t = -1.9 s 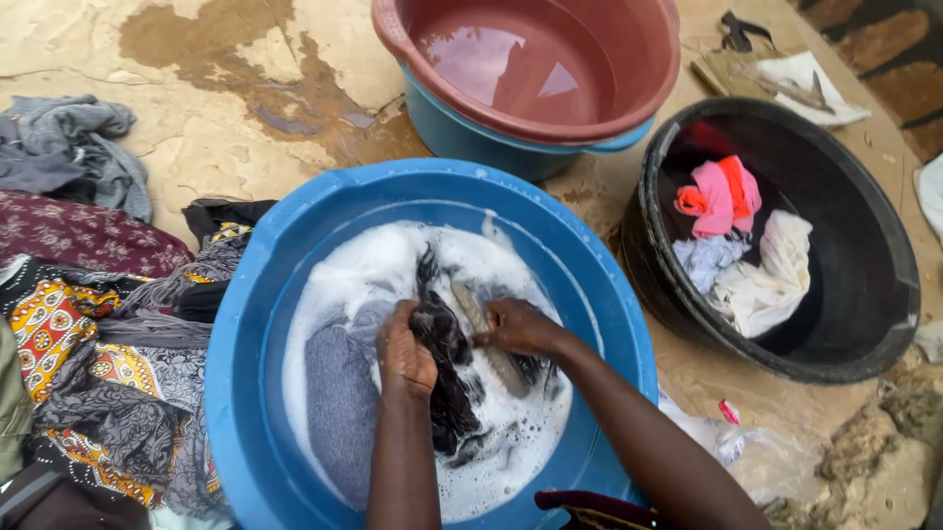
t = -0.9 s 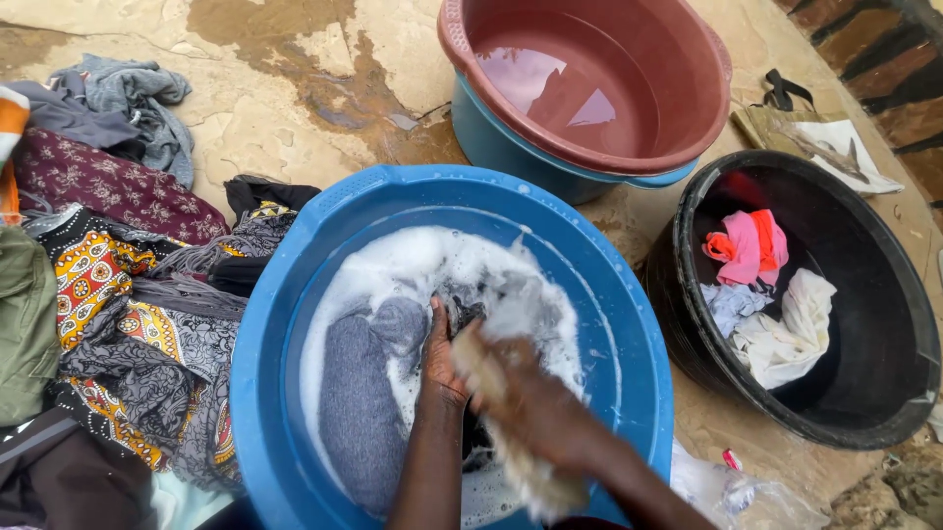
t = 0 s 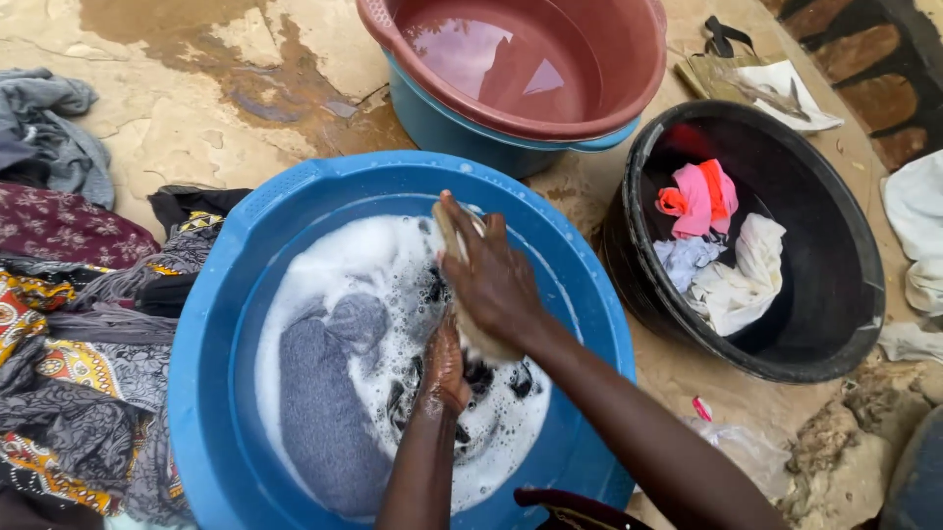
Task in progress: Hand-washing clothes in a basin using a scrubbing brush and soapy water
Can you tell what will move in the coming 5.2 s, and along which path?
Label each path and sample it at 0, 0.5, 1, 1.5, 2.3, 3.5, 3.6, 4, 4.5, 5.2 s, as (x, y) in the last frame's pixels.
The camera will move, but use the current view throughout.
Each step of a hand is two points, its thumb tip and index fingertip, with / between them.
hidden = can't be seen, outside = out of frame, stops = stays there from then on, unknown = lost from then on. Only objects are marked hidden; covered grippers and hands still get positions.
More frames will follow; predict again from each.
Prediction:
tan scrubbing brush with white bristles: (471, 283) (478, 289) (493, 362) (497, 391) (486, 428) (448, 366) (460, 431) (490, 277) (518, 330) (517, 316)
wet black garment: (449, 353) (455, 354) (456, 370) (447, 351) (452, 320) (447, 431) (445, 332) (455, 358) (437, 341) (427, 321)
left hand: (454, 305)/(472, 322) (453, 305)/(451, 317) (448, 311)/(454, 306) (437, 285)/(444, 291) (409, 276)/(420, 276) (425, 298)/(457, 304) (398, 293)/(429, 308) (425, 280)/(435, 283) (363, 295)/(395, 281) (367, 272)/(364, 265)
right hand: (444, 267)/(442, 207) (453, 262)/(459, 203) (462, 330)/(473, 277) (465, 357)/(465, 295) (450, 409)/(443, 335) (424, 327)/(413, 276) (421, 388)/(409, 335) (465, 244)/(482, 190) (476, 314)/(490, 260) (488, 291)/(513, 249)

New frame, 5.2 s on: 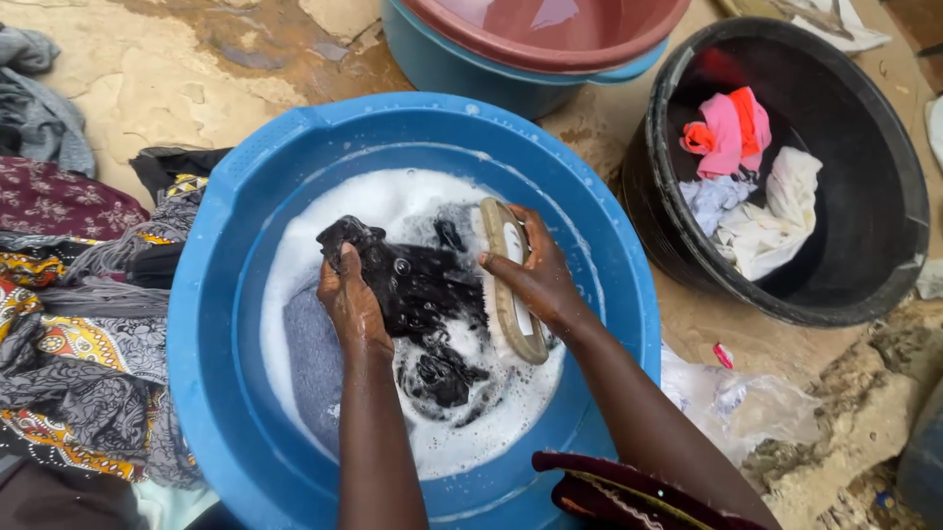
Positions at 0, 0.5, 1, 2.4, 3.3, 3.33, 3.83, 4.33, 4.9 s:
tan scrubbing brush with white bristles: (511, 283) (536, 265) (530, 265) (508, 439) (514, 359) (515, 357) (534, 380) (688, 224) (522, 311)
wet black garment: (417, 294) (461, 292) (462, 309) (450, 312) (462, 358) (462, 366) (461, 364) (494, 291) (442, 279)
left hand: (346, 248)/(343, 240) (498, 289)/(490, 305) (423, 279)/(421, 266) (412, 294)/(417, 289) (459, 297)/(458, 291) (462, 297)/(460, 290) (446, 308)/(444, 273) (419, 269)/(422, 255) (387, 270)/(398, 266)
right hand: (477, 259)/(502, 208) (522, 230)/(531, 192) (505, 232)/(527, 197) (513, 455)/(423, 400) (483, 317)/(487, 281) (482, 317)/(486, 281) (496, 351)/(502, 288) (647, 230)/(677, 103) (487, 284)/(510, 234)

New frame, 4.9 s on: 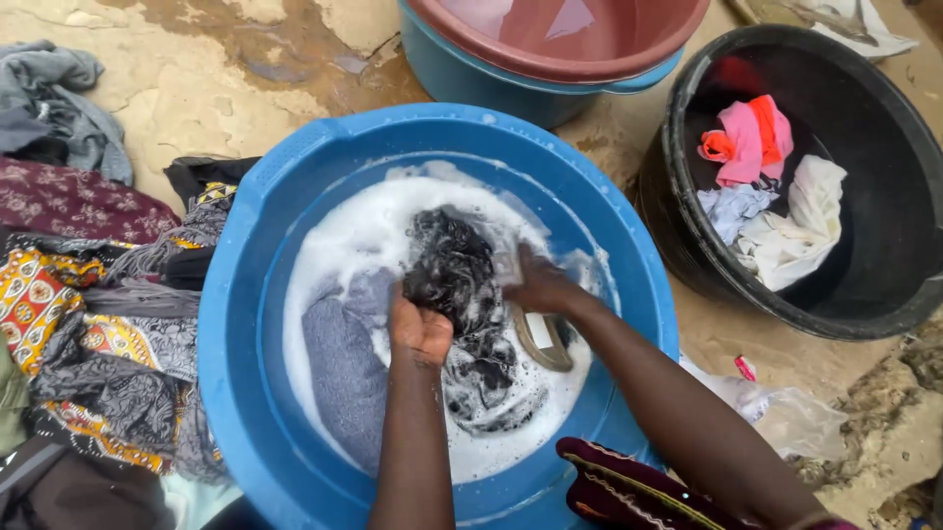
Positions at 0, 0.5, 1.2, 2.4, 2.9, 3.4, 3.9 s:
tan scrubbing brush with white bristles: (535, 319) (482, 339) (507, 287) (495, 285) (536, 312) (515, 362) (501, 375)
wet black garment: (457, 287) (469, 261) (491, 342) (488, 369) (460, 327) (469, 345) (458, 341)
left hand: (403, 278)/(414, 273) (427, 284)/(437, 288) (485, 282)/(499, 293) (459, 286)/(471, 292) (412, 285)/(425, 287) (446, 310)/(457, 309) (431, 288)/(450, 291)
right hand: (501, 292)/(524, 243) (437, 310)/(430, 250) (468, 245)/(469, 200) (462, 238)/(473, 186) (488, 293)/(509, 240) (477, 329)/(500, 266) (477, 369)/(462, 297)

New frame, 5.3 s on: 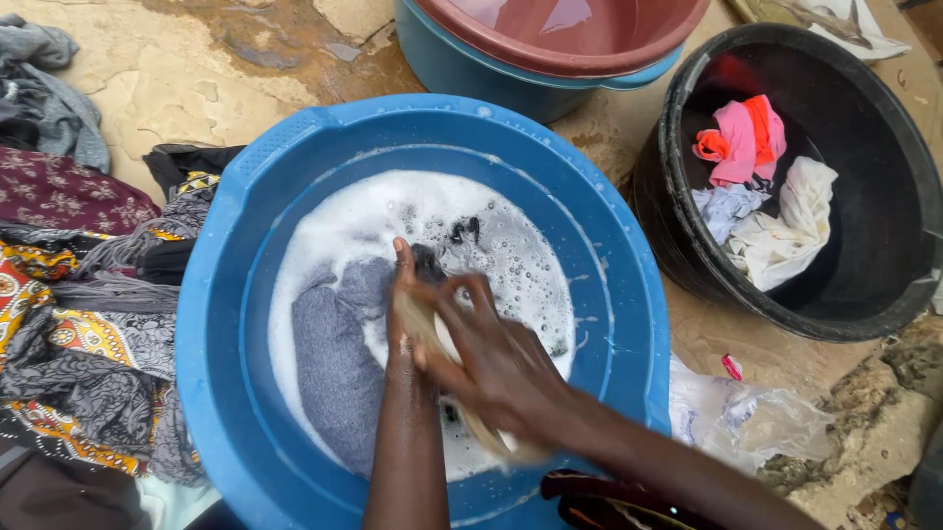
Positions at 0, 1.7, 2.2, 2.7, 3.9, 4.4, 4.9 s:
tan scrubbing brush with white bristles: (460, 375) (462, 370) (457, 401) (466, 402) (503, 298) (504, 310) (579, 329)
wet black garment: (429, 268) (446, 266) (424, 287) (431, 294) (491, 395) (489, 399) (489, 358)
left hand: (411, 271)/(423, 265) (406, 262)/(415, 285) (406, 259)/(426, 266) (407, 265)/(436, 284) (458, 278)/(451, 278) (457, 267)/(475, 265) (486, 270)/(468, 280)
right hand: (422, 342)/(418, 274) (415, 335)/(409, 275) (420, 371)/(413, 297) (430, 373)/(412, 315) (457, 270)/(457, 210) (451, 271)/(445, 204) (533, 292)/(548, 242)

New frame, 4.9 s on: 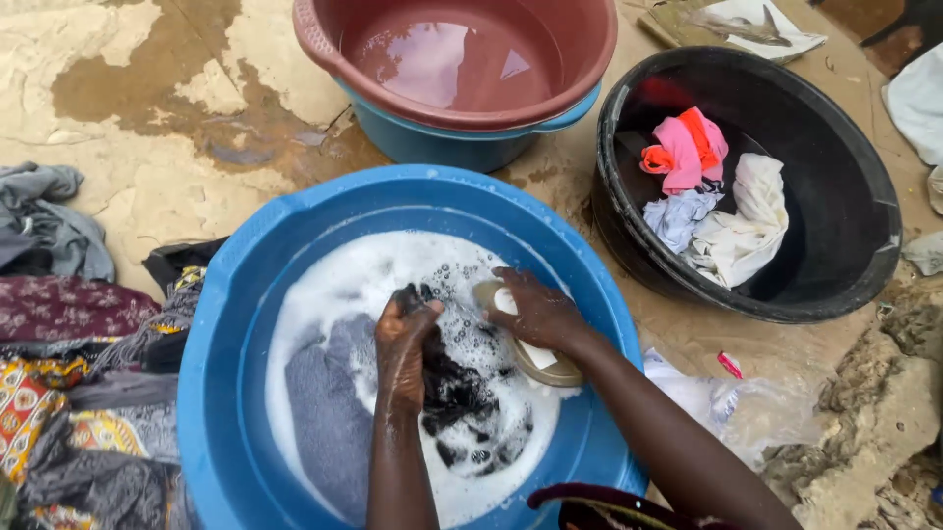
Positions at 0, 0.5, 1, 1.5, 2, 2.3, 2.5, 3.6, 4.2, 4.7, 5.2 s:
tan scrubbing brush with white bristles: (528, 336) (552, 382) stops
wet black garment: (449, 375) (513, 365) (691, 282) (586, 352) (568, 333) (553, 366) (565, 424) (410, 439) (305, 369) (326, 461) (391, 401)
left hand: (433, 295)/(421, 307) (508, 267)/(503, 256) (474, 287)/(434, 279) (501, 299)/(474, 296) (451, 315)/(432, 278) (546, 282)/(521, 242) (616, 293)/(542, 217) unknown
right hand: (482, 309)/(494, 261) (512, 288)/(511, 304) outside (619, 201)/(594, 202) (706, 115)/(671, 113) (559, 191)/(558, 179) (569, 169)/(581, 181) (512, 305)/(557, 298) (476, 376)/(449, 360) (502, 281)/(488, 250) (632, 176)/(631, 143)

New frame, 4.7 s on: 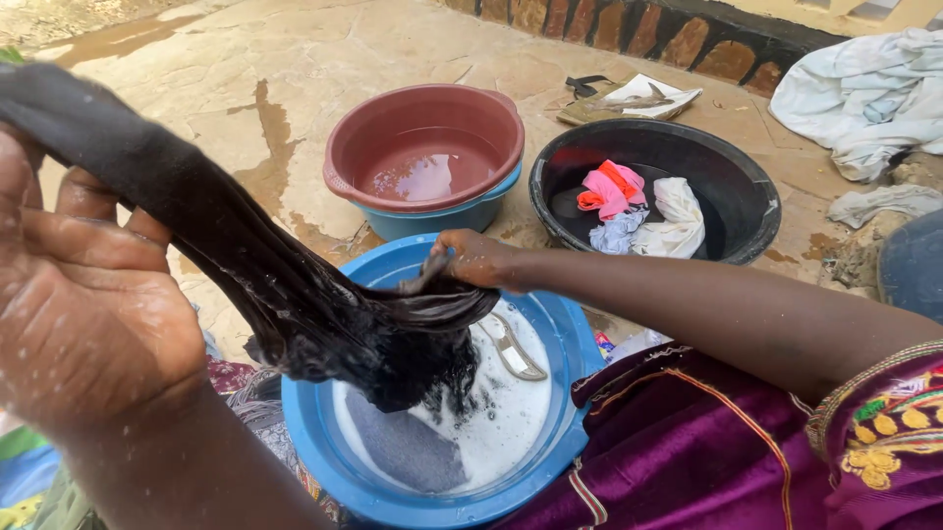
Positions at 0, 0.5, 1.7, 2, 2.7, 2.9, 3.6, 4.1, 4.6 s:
wet black garment: (317, 302) (360, 315) (450, 256) (434, 274) (438, 329) (443, 330) (491, 337) (453, 300) (425, 302)
left hand: outside/(33, 103) (225, 192)/(209, 170) (458, 282)/(419, 250) (452, 261)/(432, 236) (381, 275)/(385, 270) (334, 299)/(372, 272) (452, 293)/(438, 287) (438, 275)/(418, 287) (419, 277)/(418, 274)
right hand: (439, 276)/(432, 265) (469, 190)/(462, 176) (519, 182)/(500, 167) (392, 212)/(400, 230) (388, 305)/(387, 320) (435, 326)/(431, 343) (456, 358)/(460, 349) (445, 317)/(459, 316) (412, 235)/(409, 277)

